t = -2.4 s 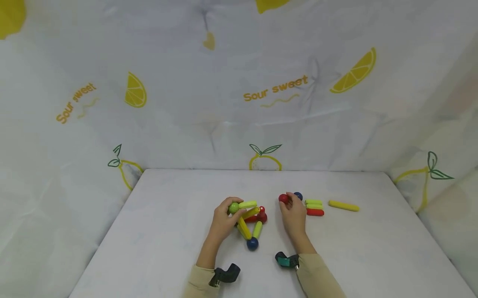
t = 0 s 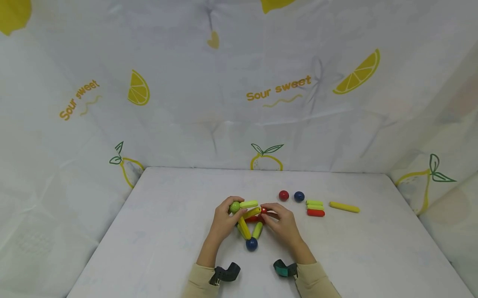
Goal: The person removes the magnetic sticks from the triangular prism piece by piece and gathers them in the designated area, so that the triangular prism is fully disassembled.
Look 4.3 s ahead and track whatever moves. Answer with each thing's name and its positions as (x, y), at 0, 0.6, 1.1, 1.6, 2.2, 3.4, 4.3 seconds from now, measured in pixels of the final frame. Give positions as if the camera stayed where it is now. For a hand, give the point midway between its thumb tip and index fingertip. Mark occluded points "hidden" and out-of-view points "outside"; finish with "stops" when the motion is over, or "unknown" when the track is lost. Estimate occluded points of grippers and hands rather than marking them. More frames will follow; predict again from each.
short red magnetic stick: (264, 212) (269, 207) (302, 210) (316, 214) stops
right hand: (267, 212) (277, 206) (311, 209) (326, 214) (328, 216) (315, 210) (264, 203)

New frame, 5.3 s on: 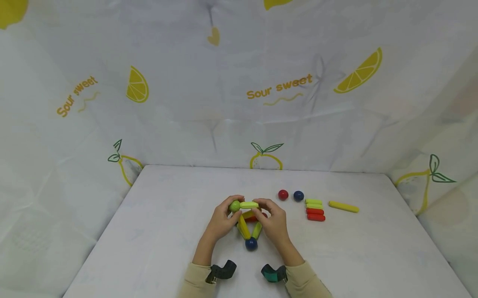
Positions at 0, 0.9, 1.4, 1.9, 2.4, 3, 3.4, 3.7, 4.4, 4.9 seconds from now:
short lime magnetic stick: (249, 204) (284, 203) (317, 215) (316, 222) stops
long yellow magnetic stick: (248, 214) (248, 214) (248, 214) (248, 214) (248, 214) (248, 214) (248, 214) (248, 214) (253, 216) (260, 207)
right hand: (259, 205) (294, 204) (326, 215) (326, 222) (330, 223) (328, 217) (305, 217) (287, 213) (263, 215) (275, 209)

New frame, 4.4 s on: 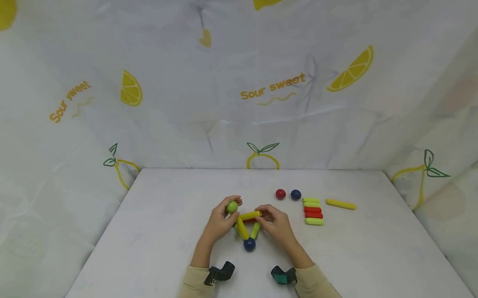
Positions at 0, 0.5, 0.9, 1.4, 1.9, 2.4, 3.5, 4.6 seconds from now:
long yellow magnetic stick: (249, 216) (257, 207) (274, 200) (310, 205) (342, 208) stops
left hand: (245, 207) (245, 206) (245, 208) (247, 215) (247, 220) stops
right hand: (261, 215) (272, 209) (290, 202) (327, 206) (360, 210) (361, 212) (365, 214) (295, 213)

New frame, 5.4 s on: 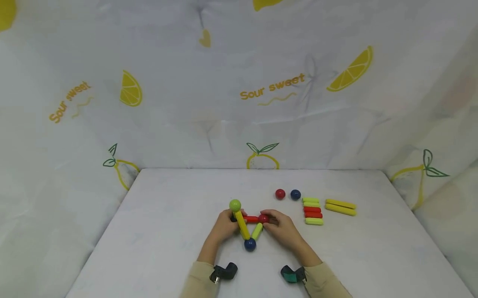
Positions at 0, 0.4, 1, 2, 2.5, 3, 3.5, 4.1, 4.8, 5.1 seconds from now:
red magnetic ball: (264, 219) (263, 219) (264, 220) (287, 203) stops
right hand: (268, 220) (268, 220) (269, 221) (292, 203) (294, 202) (287, 201) (257, 206) (242, 202) (240, 203) (244, 201)

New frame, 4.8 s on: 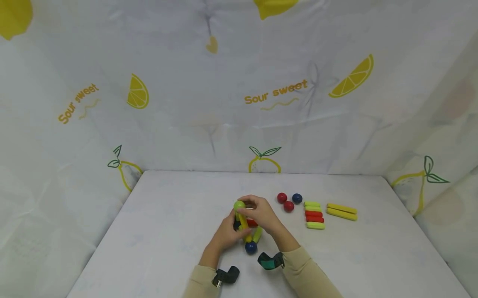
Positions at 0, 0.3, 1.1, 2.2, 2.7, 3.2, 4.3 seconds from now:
green magnetic ball: (239, 206) (241, 204) (258, 203) (266, 201) stops
right hand: (243, 205) (246, 203) (263, 202) (270, 200) (261, 200) (245, 209) (241, 213)

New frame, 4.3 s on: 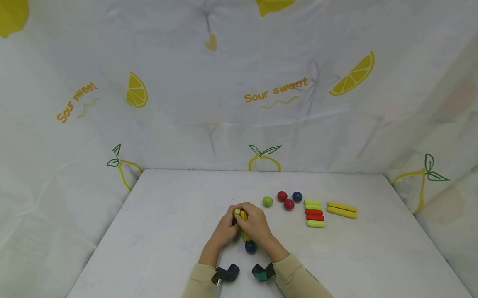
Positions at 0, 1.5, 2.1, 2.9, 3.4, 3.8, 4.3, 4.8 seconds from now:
short lime magnetic stick: (238, 213) (315, 224) (318, 229) stops
right hand: (241, 212) (323, 223) (328, 229) (324, 223) (288, 225) (264, 220) (250, 214) (254, 217)

